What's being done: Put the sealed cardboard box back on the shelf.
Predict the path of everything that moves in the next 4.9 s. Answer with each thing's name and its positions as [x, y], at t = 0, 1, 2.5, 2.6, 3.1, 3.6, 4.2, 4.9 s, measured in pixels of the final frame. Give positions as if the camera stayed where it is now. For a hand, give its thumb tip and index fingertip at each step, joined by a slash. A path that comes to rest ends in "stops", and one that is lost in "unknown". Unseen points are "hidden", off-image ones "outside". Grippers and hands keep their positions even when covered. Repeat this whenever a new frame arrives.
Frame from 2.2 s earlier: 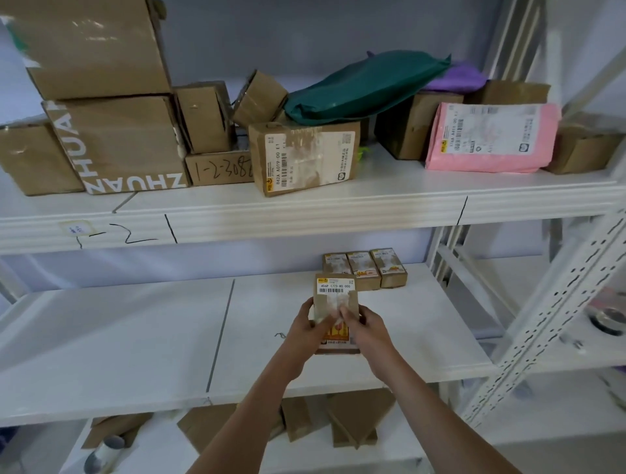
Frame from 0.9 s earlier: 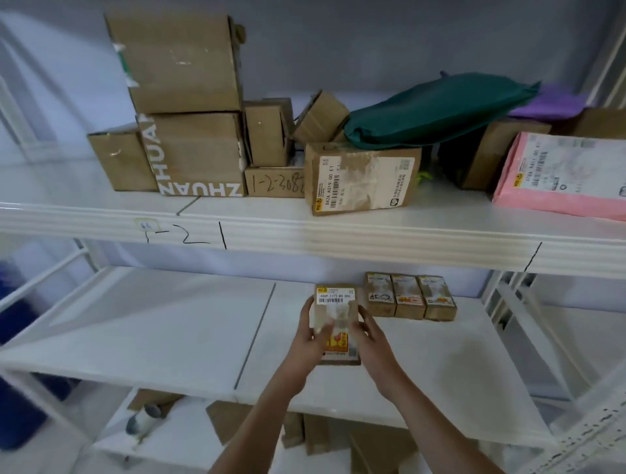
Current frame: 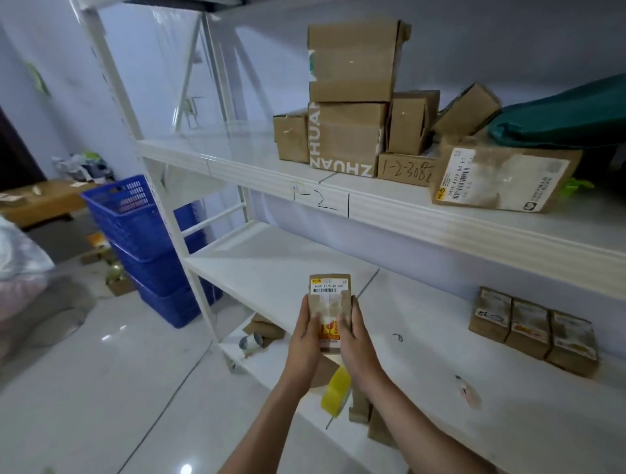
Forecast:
small cardboard box with barcode label and yellow-red sticker: [330, 311] [248, 256] [233, 253] [234, 252] [246, 243] [256, 225] [256, 220] [251, 226]
left hand: [315, 316]/[310, 295] [224, 246]/[226, 237] [210, 240]/[219, 234] [209, 242]/[218, 238] [220, 240]/[229, 230] [233, 229]/[239, 218] [232, 227]/[241, 215] [266, 252]/[278, 242]
right hand: [339, 313]/[348, 293] [241, 245]/[247, 235] [223, 237]/[227, 235] [217, 242]/[224, 238] [226, 243]/[239, 233] [239, 231]/[247, 220] [243, 224]/[253, 209] [277, 260]/[295, 252]

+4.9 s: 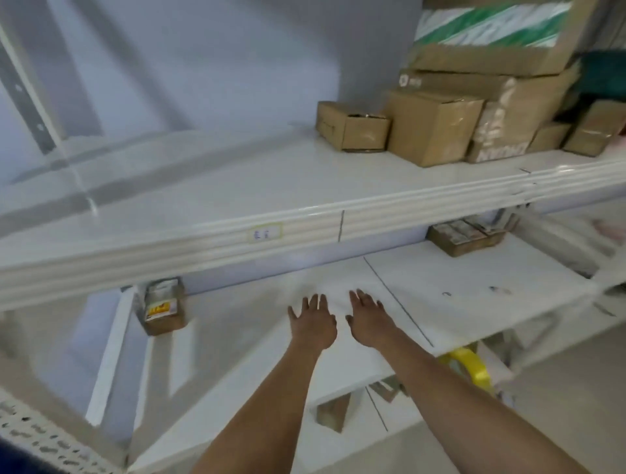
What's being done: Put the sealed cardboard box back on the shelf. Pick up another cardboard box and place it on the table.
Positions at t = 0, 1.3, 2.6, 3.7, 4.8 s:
small oblong cardboard box with clear tape: [450, 239] [450, 239] [457, 241] [476, 265] [495, 297]
left hand: [329, 313]/[319, 292] [496, 265]/[477, 254] [461, 255]/[442, 247] [459, 274]/[455, 276] [494, 302]/[474, 297]
right hand: [350, 311]/[354, 287] [504, 261]/[503, 248] [463, 253]/[458, 245] [481, 254]/[469, 255] [502, 294]/[495, 298]

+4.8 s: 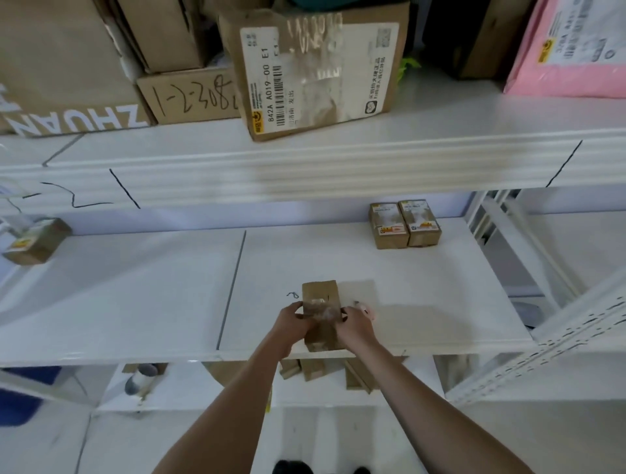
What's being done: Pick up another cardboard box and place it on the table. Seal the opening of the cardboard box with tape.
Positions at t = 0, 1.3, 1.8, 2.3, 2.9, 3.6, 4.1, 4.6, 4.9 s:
yellow tape roll: [269, 399] [269, 399] [262, 386] [262, 396] [255, 398] [245, 351] [286, 308] [275, 310] [272, 309]
left hand: [315, 321]/[309, 307] [258, 343]/[260, 346] [263, 365]/[257, 380] [262, 366]/[258, 372] [253, 365]/[252, 380] [258, 322]/[261, 321] [292, 289]/[278, 300] [302, 293]/[276, 289] [305, 289]/[275, 289]
right hand: [335, 313]/[336, 315] [308, 311]/[306, 308] [274, 361]/[268, 365] [251, 351]/[266, 359] [246, 352]/[255, 351] [276, 309]/[277, 315] [334, 287]/[333, 296] [347, 290]/[345, 298] [356, 287]/[352, 296]

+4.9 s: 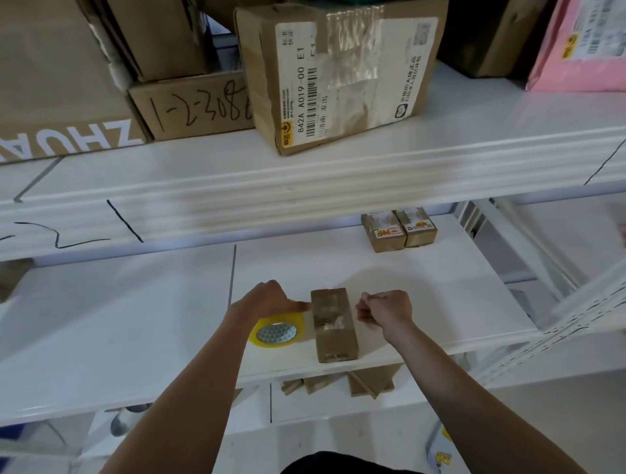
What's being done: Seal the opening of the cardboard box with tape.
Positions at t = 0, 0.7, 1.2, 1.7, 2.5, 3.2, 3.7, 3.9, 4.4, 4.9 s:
yellow tape roll: [277, 327] [262, 337] stops
left hand: [313, 304]/[280, 306] [296, 319]/[261, 317] [299, 321]/[265, 316] [295, 325]/[264, 315] [297, 324]/[267, 317] [296, 323]/[268, 317] [294, 324]/[268, 317] [293, 323]/[266, 316] stops
right hand: [365, 296]/[363, 306] [363, 310]/[363, 317] [366, 307]/[365, 316] [360, 310]/[359, 319] [357, 315]/[359, 323] [351, 316]/[363, 318] [348, 307]/[353, 312] [339, 318]/[349, 319] [342, 317]/[352, 312] [329, 315]/[340, 315]

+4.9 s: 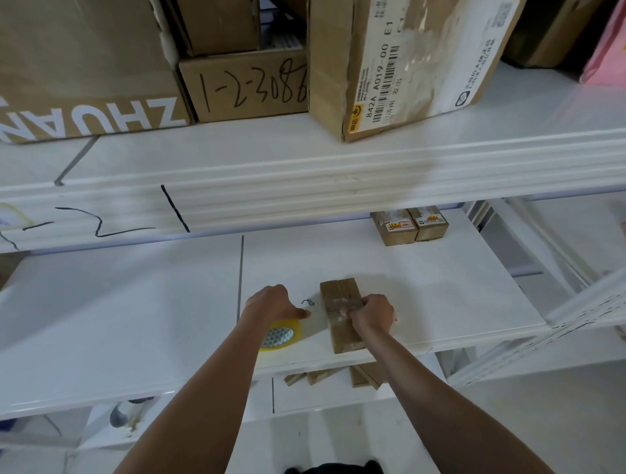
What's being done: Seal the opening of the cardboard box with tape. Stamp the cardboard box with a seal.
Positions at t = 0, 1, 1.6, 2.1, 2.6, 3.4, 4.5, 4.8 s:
small pink oval cutter: [394, 317] [369, 284] [330, 292] [323, 299] [322, 311] [320, 314] [329, 307] [329, 307]
left hand: [310, 312]/[281, 307] [307, 314]/[279, 311] [308, 305]/[275, 313] [297, 310]/[284, 311] [304, 308]/[301, 310] [303, 310]/[300, 310] stops
right hand: [343, 308]/[355, 308] [370, 284]/[373, 281] [333, 287]/[329, 289] [320, 297]/[318, 297] [317, 308]/[319, 305] [315, 311]/[316, 308] [328, 302]/[329, 301] [328, 301]/[329, 300]

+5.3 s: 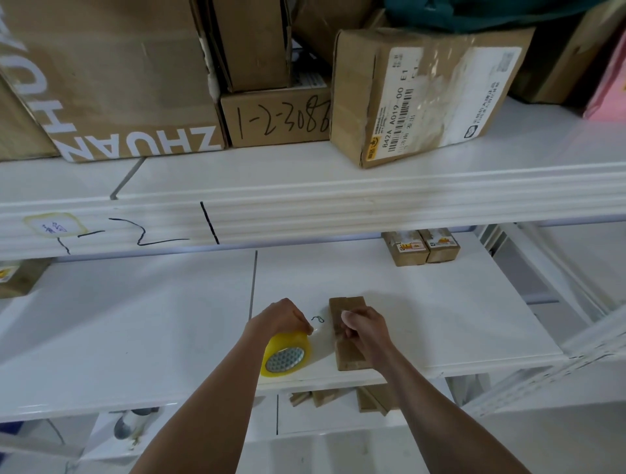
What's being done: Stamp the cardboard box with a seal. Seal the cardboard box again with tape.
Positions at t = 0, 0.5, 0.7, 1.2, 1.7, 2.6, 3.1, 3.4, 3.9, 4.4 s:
yellow tape roll: [286, 353] [283, 351] [283, 351] [283, 352] [264, 363] [301, 372] [297, 380] [293, 396] [288, 432] [284, 437]
small pink oval cutter: [348, 318] [355, 316] [355, 312] [343, 315] [346, 307] [380, 307] [396, 345] stops
left hand: [316, 331]/[310, 327] [314, 330]/[309, 328] [314, 332]/[310, 330] [314, 330]/[310, 328] [287, 330]/[284, 332] [309, 332]/[310, 334] [304, 356]/[306, 342] [303, 387]/[298, 356] [300, 401]/[293, 392] [291, 409]/[277, 399]
right hand: [342, 318]/[344, 316] [350, 311]/[354, 310] [350, 308]/[354, 305] [339, 309]/[339, 309] [342, 306]/[345, 303] [373, 305]/[375, 306] [302, 343]/[307, 349] [295, 358]/[298, 359] [291, 374]/[294, 376] [286, 381]/[289, 384]

